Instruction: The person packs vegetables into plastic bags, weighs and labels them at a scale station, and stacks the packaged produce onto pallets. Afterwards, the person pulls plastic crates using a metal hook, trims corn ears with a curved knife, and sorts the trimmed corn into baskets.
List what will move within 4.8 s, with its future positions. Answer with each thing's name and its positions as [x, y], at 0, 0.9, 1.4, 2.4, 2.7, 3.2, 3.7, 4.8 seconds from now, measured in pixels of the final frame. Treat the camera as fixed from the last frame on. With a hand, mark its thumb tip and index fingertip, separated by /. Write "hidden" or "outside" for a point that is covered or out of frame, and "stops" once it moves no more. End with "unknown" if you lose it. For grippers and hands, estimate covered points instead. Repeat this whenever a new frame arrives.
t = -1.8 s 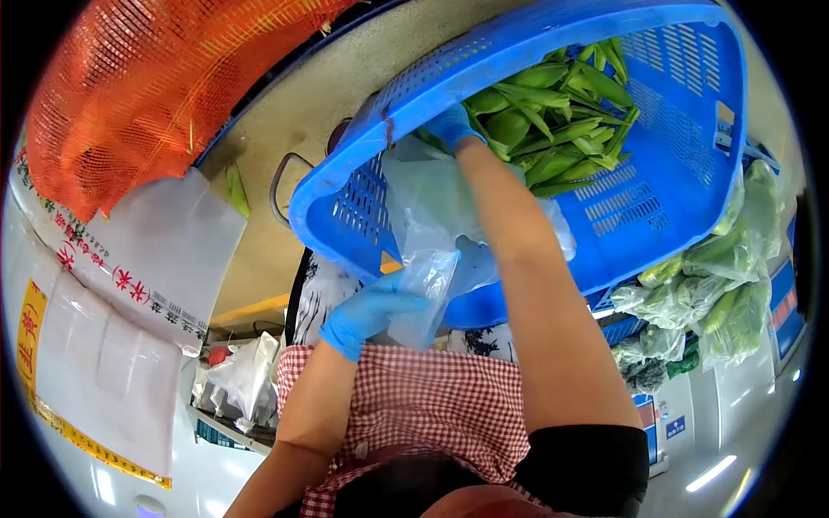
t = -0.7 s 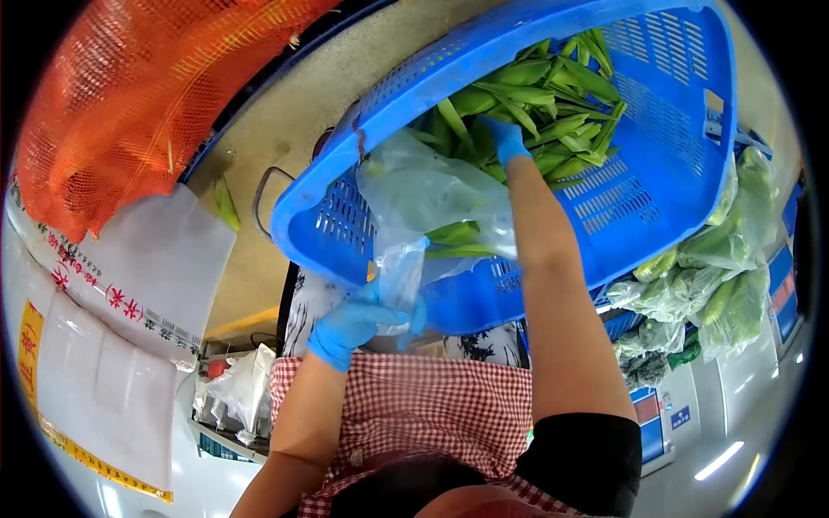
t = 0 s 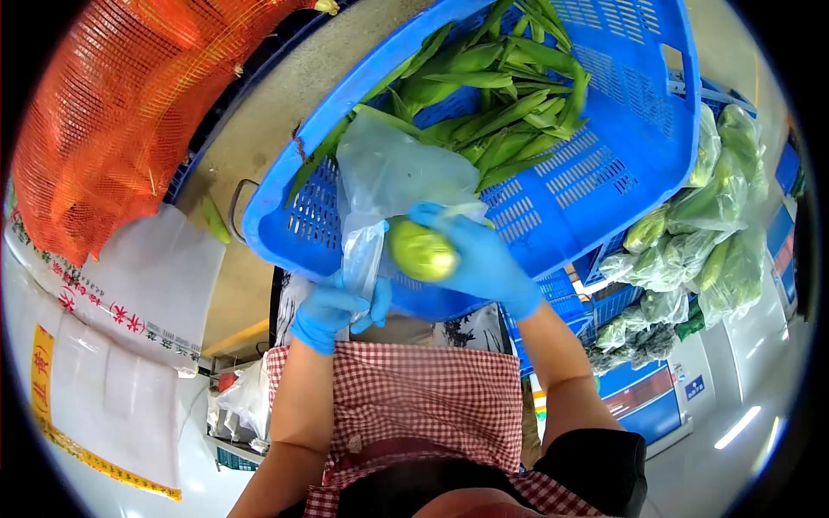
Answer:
clear plastic bag: [402, 181] [403, 180] [443, 212] [423, 192] [470, 267] outside outside [440, 473]
green corn ear: hidden [528, 196] [449, 218] hidden hidden hidden hidden hidden
green corn ear with brown silk: hidden hidden hidden [526, 171] [596, 221] [493, 477] outside [389, 513]
left hand: [362, 302]/[391, 255] [356, 289]/[371, 241] [422, 357]/[404, 315] [372, 309]/[371, 300] [425, 336]/[415, 346] outside outside [446, 478]/[445, 472]
right hand: [430, 269]/[421, 215] [515, 218]/[516, 177] [418, 257]/[417, 248] [527, 160]/[527, 157] [588, 258]/[604, 231] [487, 489]/[481, 472] outside outside/[385, 509]

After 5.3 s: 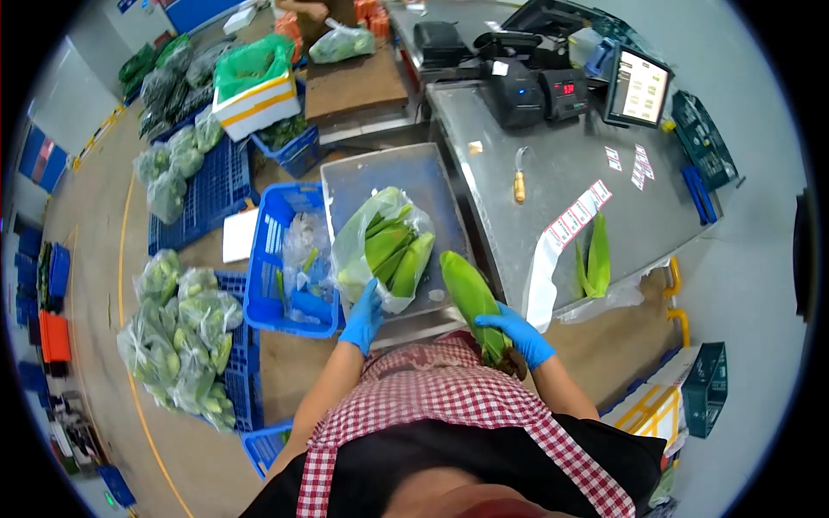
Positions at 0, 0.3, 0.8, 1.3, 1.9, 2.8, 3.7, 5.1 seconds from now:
clear plastic bag: [383, 251] [377, 250] [364, 242] [361, 262] [364, 260] [361, 257] [383, 256] [373, 258]
green corn ear with brown silk: [473, 302] [437, 278] [376, 247] hidden hidden hidden hidden hidden
left hand: [375, 280]/[378, 288] [388, 274]/[394, 276] [339, 284]/[344, 277] [305, 312]/[314, 309] [368, 257]/[370, 234] [383, 251]/[383, 247] [364, 270]/[367, 277] [381, 269]/[378, 258]
right hand: [480, 316]/[476, 304] [445, 287]/[439, 283] [360, 268]/[359, 248] [421, 211]/[424, 211] [406, 250]/[390, 234] [388, 237]/[390, 227] [408, 244]/[410, 242] [382, 255]/[375, 255]

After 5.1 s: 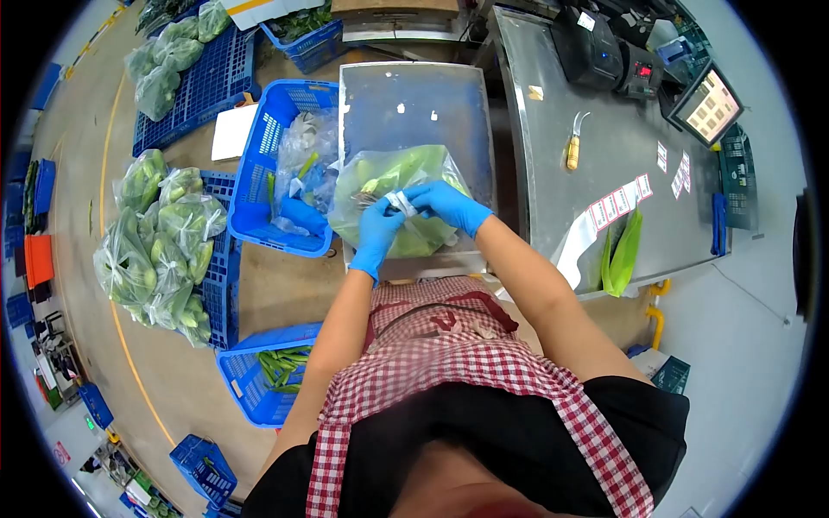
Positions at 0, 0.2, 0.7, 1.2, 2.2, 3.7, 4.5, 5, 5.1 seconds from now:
clear plastic bag: [398, 199] [399, 199] [398, 199] [402, 200] [399, 202] [417, 198] [424, 195] stops
strip of barcode labels: [595, 219] [595, 219] [595, 219] [595, 219] [595, 219] [595, 219] [616, 217] stops
single barcode label: hidden hidden hidden hidden hidden hidden [606, 224] [612, 227] [639, 217]
left hand: [404, 213]/[402, 198] [411, 215]/[402, 197] [405, 218]/[402, 191] [402, 214]/[397, 192] [398, 215]/[393, 193] [396, 214]/[388, 204] [596, 229]/[594, 228] [591, 228]/[589, 226] [591, 229]/[586, 225]
right hand: [412, 201]/[402, 198] [407, 206]/[402, 205] [411, 194]/[404, 195] [407, 200]/[402, 198] [401, 211]/[395, 210] [571, 203]/[574, 191] [624, 235]/[621, 238] [623, 222]/[617, 223] [650, 216]/[644, 214]

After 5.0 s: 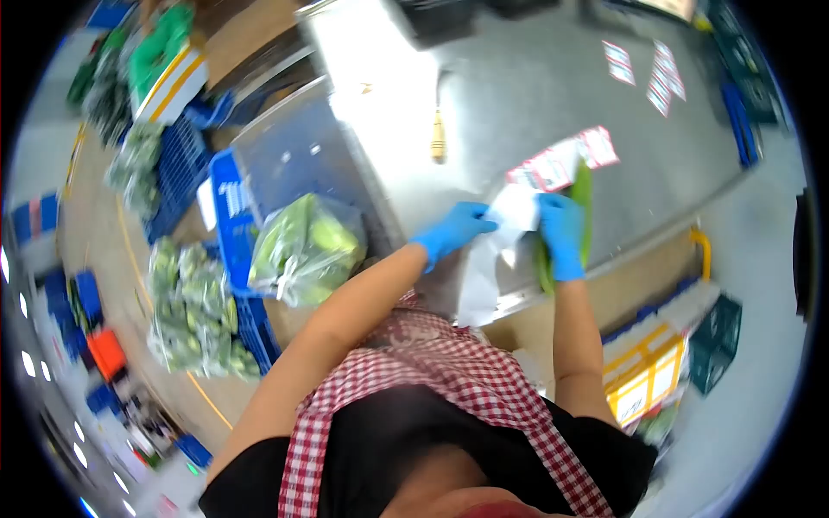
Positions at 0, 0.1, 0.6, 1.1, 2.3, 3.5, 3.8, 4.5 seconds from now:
clear plastic bag: [307, 249] [307, 249] [302, 257] [302, 253] [200, 248] [189, 223] stops
strip of barcode labels: [521, 201] [518, 202] [425, 138] stops
single barcode label: [528, 214] [561, 192] hidden hidden hidden hidden hidden hidden
left hand: [492, 227]/[496, 221] [490, 230]/[489, 222] [325, 330]/[325, 323] [353, 396]/[354, 395] [269, 422]/[272, 418] [307, 421]/[308, 419] [274, 421]/[276, 418] [335, 336]/[339, 338]
right hand: [544, 202]/[539, 204] [580, 185]/[572, 184] [324, 212]/[334, 211] [285, 290]/[288, 276] [166, 299]/[169, 295] [247, 321]/[249, 316] [283, 335]/[287, 333] [505, 304]/[501, 303]

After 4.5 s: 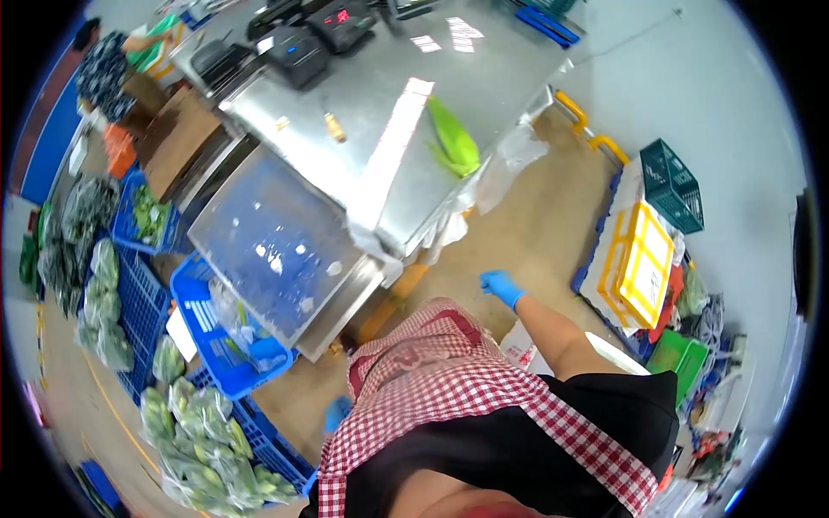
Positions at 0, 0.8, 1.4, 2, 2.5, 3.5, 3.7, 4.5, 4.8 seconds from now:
clear plastic bag: hidden hidden hidden [537, 165] [500, 438] outside outside [376, 470] [378, 469]
left hand: [340, 395]/[346, 396] [410, 308]/[413, 312] [518, 249]/[515, 254] [523, 210]/[517, 211] [491, 447]/[482, 442] outside outside [384, 465]/[390, 461] [388, 474]/[385, 466]
right hand: [481, 275]/[478, 279] [548, 149]/[550, 150] [548, 99]/[547, 102] [557, 229]/[545, 230] [499, 455]/[488, 449] outside outside [354, 477]/[351, 472] [360, 441]/[362, 439]

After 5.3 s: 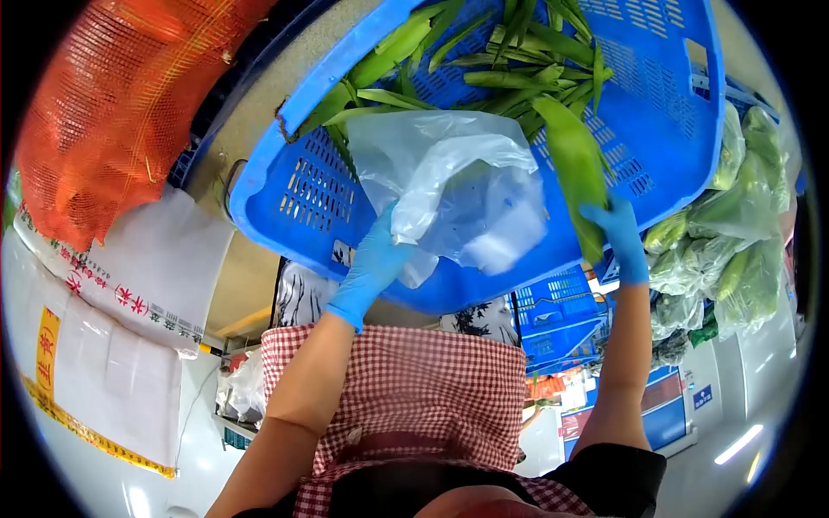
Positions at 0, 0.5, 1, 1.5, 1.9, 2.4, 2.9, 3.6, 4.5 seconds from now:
clear plastic bag: [447, 188] [442, 176] [473, 166] [476, 168] [476, 185] [448, 173] [399, 162] [454, 301] outside
green corn ear: [576, 168] [486, 213] hidden hidden hidden hidden hidden hidden hidden
green corn ear: hidden hidden hidden [366, 127] [392, 116] [558, 207] [450, 141] hidden hidden
green corn ear: hidden hidden hidden hidden hidden hidden [370, 92] [597, 284] hidden
left hand: [411, 243]/[401, 203] [424, 262]/[419, 229] [425, 281]/[419, 276] [429, 293]/[429, 282] [449, 300]/[441, 305] [412, 244]/[429, 226] [410, 250]/[412, 244] [451, 398]/[454, 348] outside
right hand: [587, 208]/[582, 198] [472, 236]/[482, 251] [352, 133]/[362, 130] [362, 135]/[375, 114] [378, 147]/[391, 115] [589, 233]/[594, 169] [372, 73]/[360, 63] [574, 311]/[598, 269] [398, 517]/[405, 509]

